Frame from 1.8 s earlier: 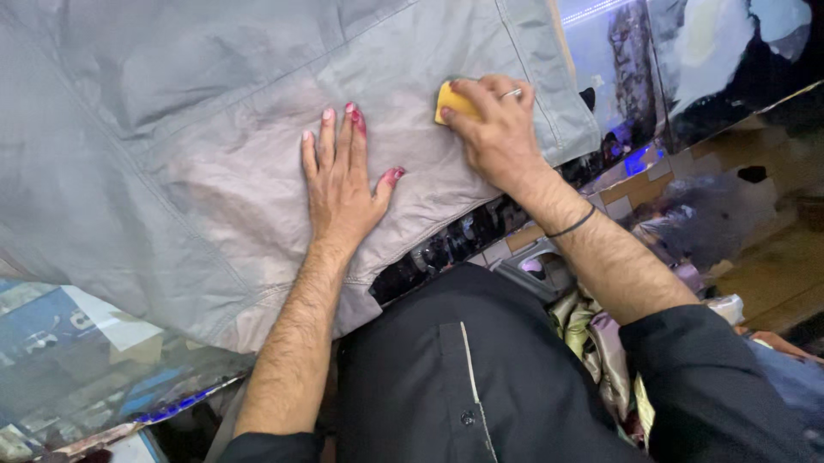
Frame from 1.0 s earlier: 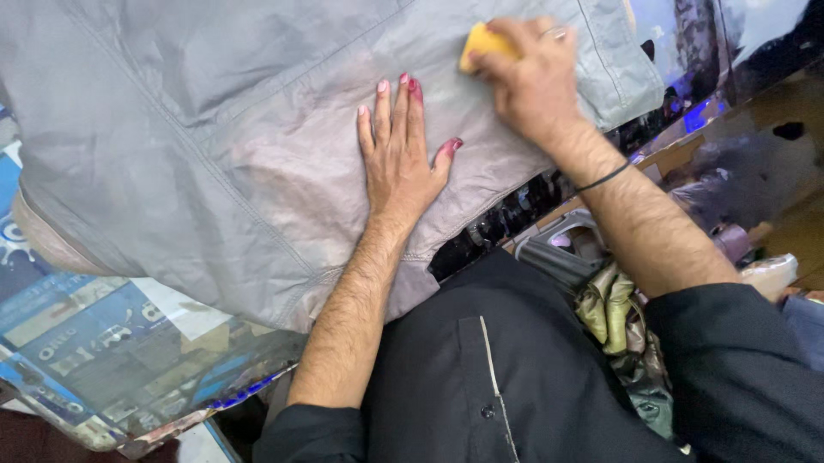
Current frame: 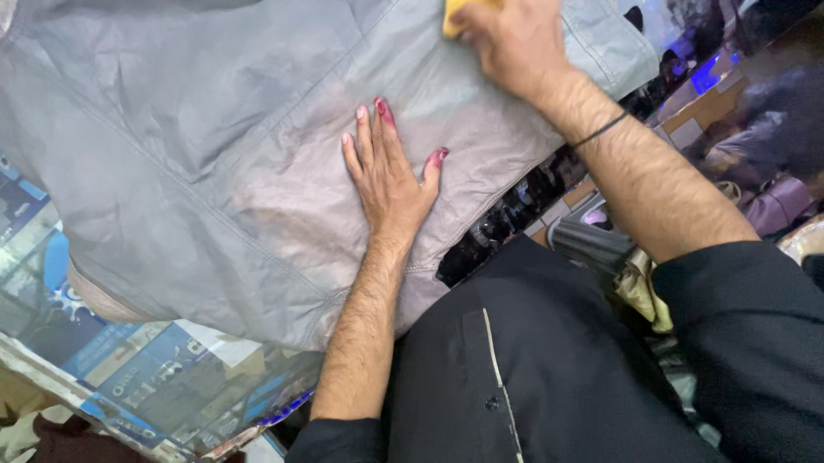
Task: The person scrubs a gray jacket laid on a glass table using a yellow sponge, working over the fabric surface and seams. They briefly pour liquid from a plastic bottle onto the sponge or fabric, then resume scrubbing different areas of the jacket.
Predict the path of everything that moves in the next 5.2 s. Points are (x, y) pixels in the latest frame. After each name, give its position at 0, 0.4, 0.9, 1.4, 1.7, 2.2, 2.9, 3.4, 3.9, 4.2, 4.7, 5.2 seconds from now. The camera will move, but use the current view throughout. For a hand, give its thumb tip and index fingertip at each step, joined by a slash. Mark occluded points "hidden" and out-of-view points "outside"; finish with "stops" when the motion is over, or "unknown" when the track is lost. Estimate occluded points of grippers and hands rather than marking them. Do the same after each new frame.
yellow sponge: (462, 14) (447, 84) (484, 14) (505, 55) (517, 79) outside outside outside outside outside (676, 48) (660, 55)
left hand: (440, 156)/(381, 105) (440, 155)/(379, 104) (441, 155)/(384, 102) (443, 155)/(386, 103) (442, 154)/(387, 102) (440, 158)/(404, 119) (462, 165)/(426, 137) (464, 163)/(429, 137) (466, 166)/(430, 136) (476, 171)/(439, 136) (505, 179)/(484, 131) (551, 193)/(562, 127)
right hand: (454, 61)/(447, 48) (475, 73)/(460, 65) (505, 40)/(485, 30) unknown

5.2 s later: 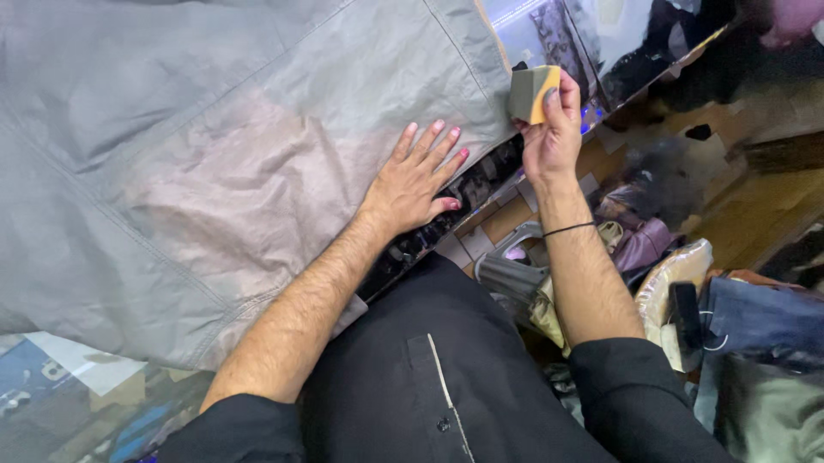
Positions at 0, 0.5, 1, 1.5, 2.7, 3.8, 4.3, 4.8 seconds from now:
yellow sponge: (536, 95) (560, 131) (505, 142) (472, 168) (497, 148) (517, 117) (516, 107) (488, 146)
left hand: (456, 208)/(463, 149) (450, 203)/(459, 157) (436, 193)/(449, 163) (407, 214)/(422, 180) (426, 220)/(433, 180) (416, 221)/(425, 203) (424, 201)/(442, 179) (415, 194)/(436, 146)
right hand: (556, 87)/(556, 66) (533, 146)/(543, 128) (497, 158)/(484, 147) (484, 171)/(468, 161) (487, 167)/(475, 155) (542, 114)/(538, 93) (535, 103)/(536, 81) (473, 167)/(466, 154)

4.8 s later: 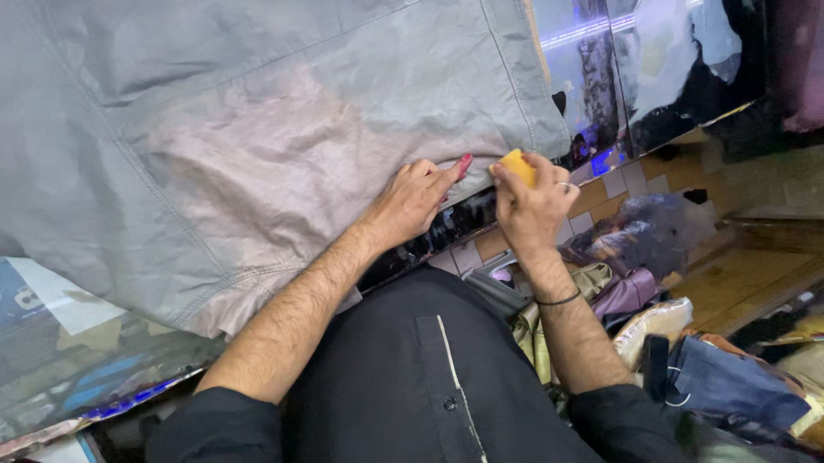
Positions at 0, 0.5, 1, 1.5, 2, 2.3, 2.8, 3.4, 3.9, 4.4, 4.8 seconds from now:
yellow sponge: (516, 170) (519, 186) (499, 210) (495, 176) (474, 163) (515, 200) (517, 172) (497, 176) (483, 164) (449, 174) (451, 136)
left hand: (435, 200)/(467, 159) (413, 234)/(416, 207) (410, 223)/(420, 209) (420, 227)/(430, 211) (422, 236)/(439, 208) (429, 226)/(437, 210) (424, 236)/(434, 217) (409, 228)/(407, 177) (410, 231)/(404, 175) (407, 232)/(398, 175) (406, 232)/(393, 172)
right hand: (497, 186)/(493, 172) (512, 189)/(522, 172) (527, 218)/(524, 189) (521, 182)/(521, 154) (500, 162)/(497, 142) (532, 204)/(537, 183) (540, 181)/(546, 158) (491, 193)/(478, 183) (492, 174)/(482, 165) (465, 181)/(451, 174) (442, 163)/(430, 159)

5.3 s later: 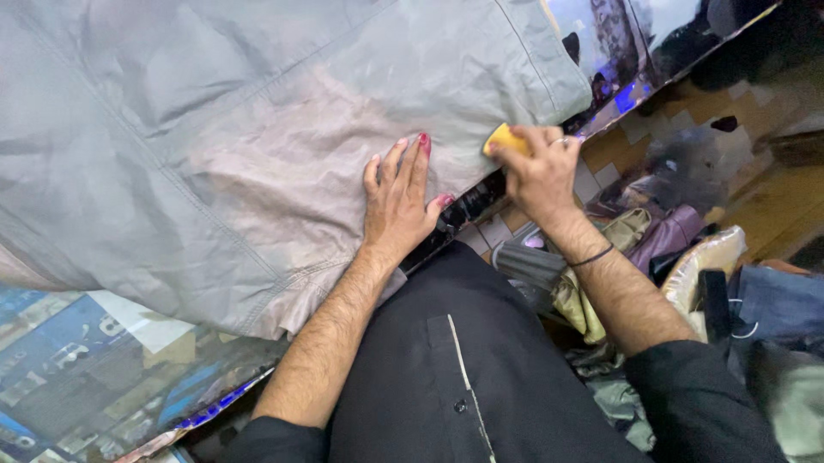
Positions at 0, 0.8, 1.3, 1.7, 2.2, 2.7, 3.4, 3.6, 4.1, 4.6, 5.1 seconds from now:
yellow sponge: (506, 141) (516, 155) (569, 128) (530, 144) (517, 154) (500, 163) (532, 152) (601, 104) (597, 110) (534, 74) outside
left hand: (446, 200)/(423, 140) (444, 199)/(427, 137) (460, 194)/(483, 156) (462, 193)/(480, 147) (463, 193)/(480, 144) (445, 195)/(468, 147) (447, 199)/(474, 162) (448, 198)/(474, 162) (446, 186)/(456, 157) (436, 185)/(433, 155) (433, 187)/(428, 156)
right hand: (502, 162)/(491, 152) (508, 168)/(512, 155) (550, 137)/(562, 120) (517, 160)/(514, 146) (513, 160)/(514, 150) (493, 177)/(492, 167) (535, 150)/(538, 135) (565, 126)/(575, 109) (587, 117)/(595, 98) (531, 110)/(518, 96) outside

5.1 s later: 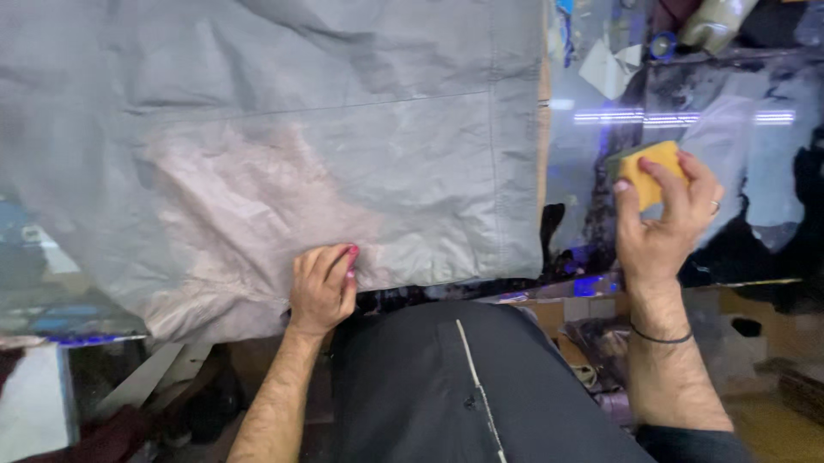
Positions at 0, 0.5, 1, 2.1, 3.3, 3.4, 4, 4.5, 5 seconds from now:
yellow sponge: (648, 174) outside (749, 192) (621, 233) (638, 243) (638, 243) (623, 240) stops
plastic bottle with blue label: (716, 21) (716, 21) (716, 21) outside (674, 93) (676, 91) (686, 48) (686, 28) (695, 7)
left hand: (351, 272)/(353, 248) (352, 271)/(354, 248) (368, 254)/(362, 233) outside (690, 144)/(692, 65) (691, 139)/(687, 61) (715, 104)/(713, 17) (728, 79)/outside (747, 55)/outside
right hand: (622, 196)/(637, 179) (784, 101)/(819, 79) (705, 200)/(724, 189) (604, 242)/(639, 233) (629, 240)/(665, 231) (629, 241)/(664, 232) (608, 245)/(642, 234) (609, 249)/(638, 230) (608, 249)/(635, 226)

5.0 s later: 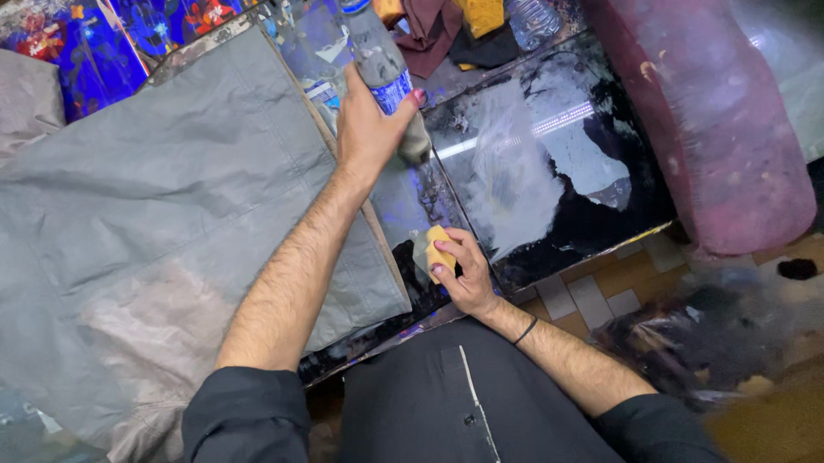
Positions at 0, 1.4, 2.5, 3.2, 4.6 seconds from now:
plastic bottle with blue label: (388, 80) (411, 87) (413, 92) (440, 114) (437, 123)
left hand: (423, 100)/(372, 61) (434, 104)/(386, 57) (445, 110)/(397, 66) (446, 143)/(423, 88) (436, 153)/(431, 99)

